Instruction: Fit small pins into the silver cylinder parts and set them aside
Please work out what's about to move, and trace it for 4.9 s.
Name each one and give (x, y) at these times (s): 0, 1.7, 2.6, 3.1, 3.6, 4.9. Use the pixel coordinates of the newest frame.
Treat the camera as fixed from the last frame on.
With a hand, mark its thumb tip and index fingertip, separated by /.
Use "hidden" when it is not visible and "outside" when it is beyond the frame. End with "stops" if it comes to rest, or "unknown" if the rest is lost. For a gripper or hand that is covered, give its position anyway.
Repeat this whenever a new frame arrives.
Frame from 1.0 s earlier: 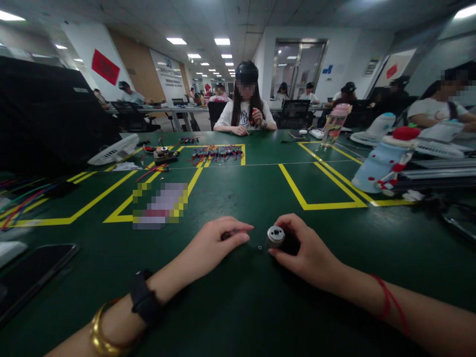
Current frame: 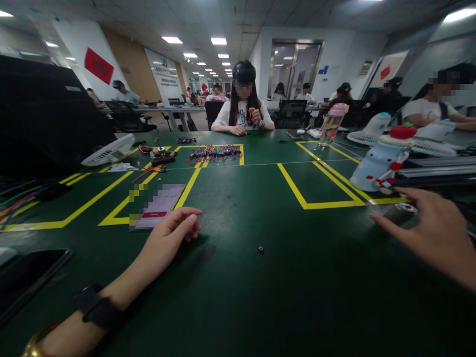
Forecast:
silver metal cylinder: (400, 214) (397, 216) (404, 210) (380, 206) (267, 240) (279, 238)
small dark metal pin: (261, 249) hidden hidden hidden (267, 235) (262, 251)
left hand: (196, 216)/(202, 214) (199, 221)/(203, 222) (200, 222)/(203, 223) (203, 222)/(205, 226) (201, 221)/(203, 223) (228, 219)/(232, 222)
right hand: (372, 219)/(386, 195) (406, 208)/(414, 207) (397, 211)/(415, 195) (373, 208)/(392, 196) (270, 258)/(267, 231) (279, 255)/(271, 230)

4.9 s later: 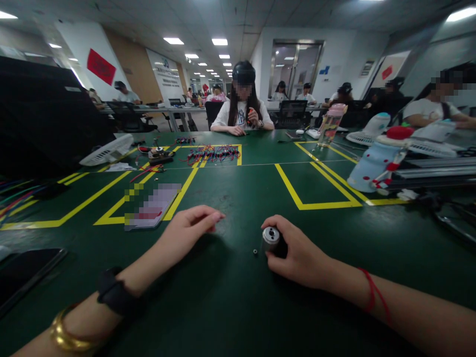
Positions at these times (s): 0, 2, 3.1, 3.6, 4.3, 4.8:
silver metal cylinder: (271, 240) (408, 214) (415, 213) (415, 213) (415, 213) (419, 212)
left hand: (221, 220)/(226, 223) (193, 220)/(196, 224) stops
right hand: (272, 256)/(264, 232) (399, 209)/(413, 209) (337, 205)/(332, 202) unknown

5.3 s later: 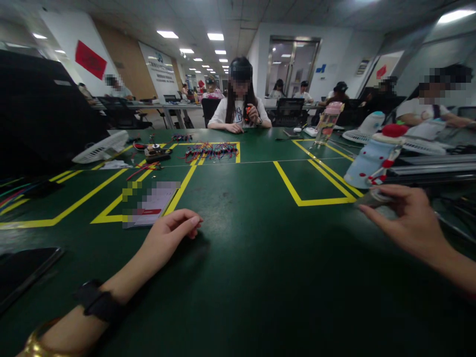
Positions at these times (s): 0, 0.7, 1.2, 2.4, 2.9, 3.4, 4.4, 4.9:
silver metal cylinder: (357, 217) (268, 237) (270, 239) (272, 239) (402, 206) (407, 208) stops
small dark metal pin: hidden (267, 232) (270, 232) (258, 248) (258, 248) (258, 248) hidden hidden
left hand: (199, 219)/(201, 223) (226, 223)/(229, 216) (268, 229)/(274, 232) (192, 208)/(196, 212) (198, 210)/(201, 214) (193, 210)/(194, 204) (188, 208)/(194, 203) (186, 209)/(191, 203)

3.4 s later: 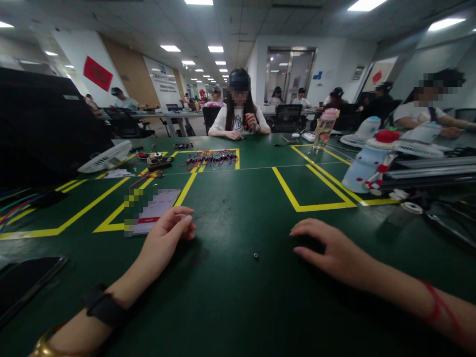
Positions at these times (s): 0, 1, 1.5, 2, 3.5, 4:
silver metal cylinder: (405, 214) (405, 214) (405, 214) (402, 213) (258, 254) (259, 253)
small dark metal pin: (256, 256) hidden hidden hidden (261, 246) hidden
left hand: (192, 219)/(193, 213) (187, 216)/(193, 212) (185, 217)/(190, 211) (186, 218)/(192, 212) (256, 249)/(265, 241) (242, 232)/(246, 229)

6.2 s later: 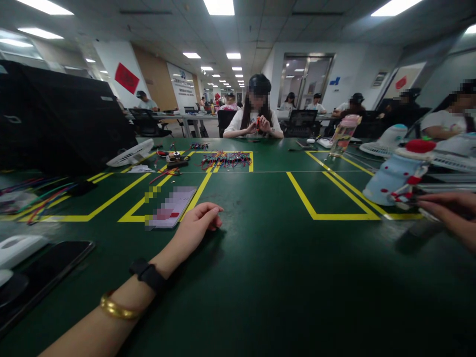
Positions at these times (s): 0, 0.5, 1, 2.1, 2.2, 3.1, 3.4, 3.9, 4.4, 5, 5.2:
silver metal cylinder: (422, 226) (422, 226) (422, 226) (420, 222) (398, 218) (282, 254) (281, 256) (281, 254) (281, 255) (322, 221) (387, 221)
small dark metal pin: hidden hidden hidden hidden hidden hidden hidden (253, 223) (256, 239) (261, 258) (261, 258)
left hand: (220, 209)/(222, 211) (219, 209)/(222, 210) (221, 211)/(223, 211) (221, 212)/(224, 212) (222, 212)/(225, 213) (281, 247)/(285, 246) (279, 240)/(281, 245) (251, 219)/(257, 216) (263, 262)/(270, 260) (222, 211)/(225, 210) (221, 209)/(225, 210)

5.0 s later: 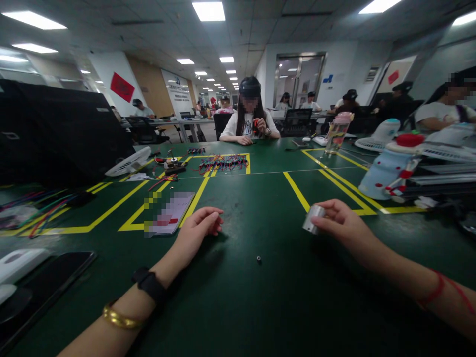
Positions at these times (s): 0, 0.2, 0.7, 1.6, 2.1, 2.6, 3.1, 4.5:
silver metal cylinder: (314, 219) (379, 215) (418, 220) (418, 220) (418, 220) (420, 219) (304, 244) (258, 240)
small dark metal pin: (259, 259) (259, 259) (259, 259) hidden hidden hidden hidden (261, 230)
left hand: (218, 214)/(222, 213) (218, 213)/(222, 213) (219, 212)/(223, 215) (226, 218)/(228, 222) (226, 219)/(228, 223) (227, 219)/(228, 224) (229, 221)/(229, 223) (267, 255)/(259, 242)
right hand: (313, 218)/(315, 208) (373, 215)/(384, 203) (323, 251)/(312, 232) (418, 207)/(422, 207) unknown

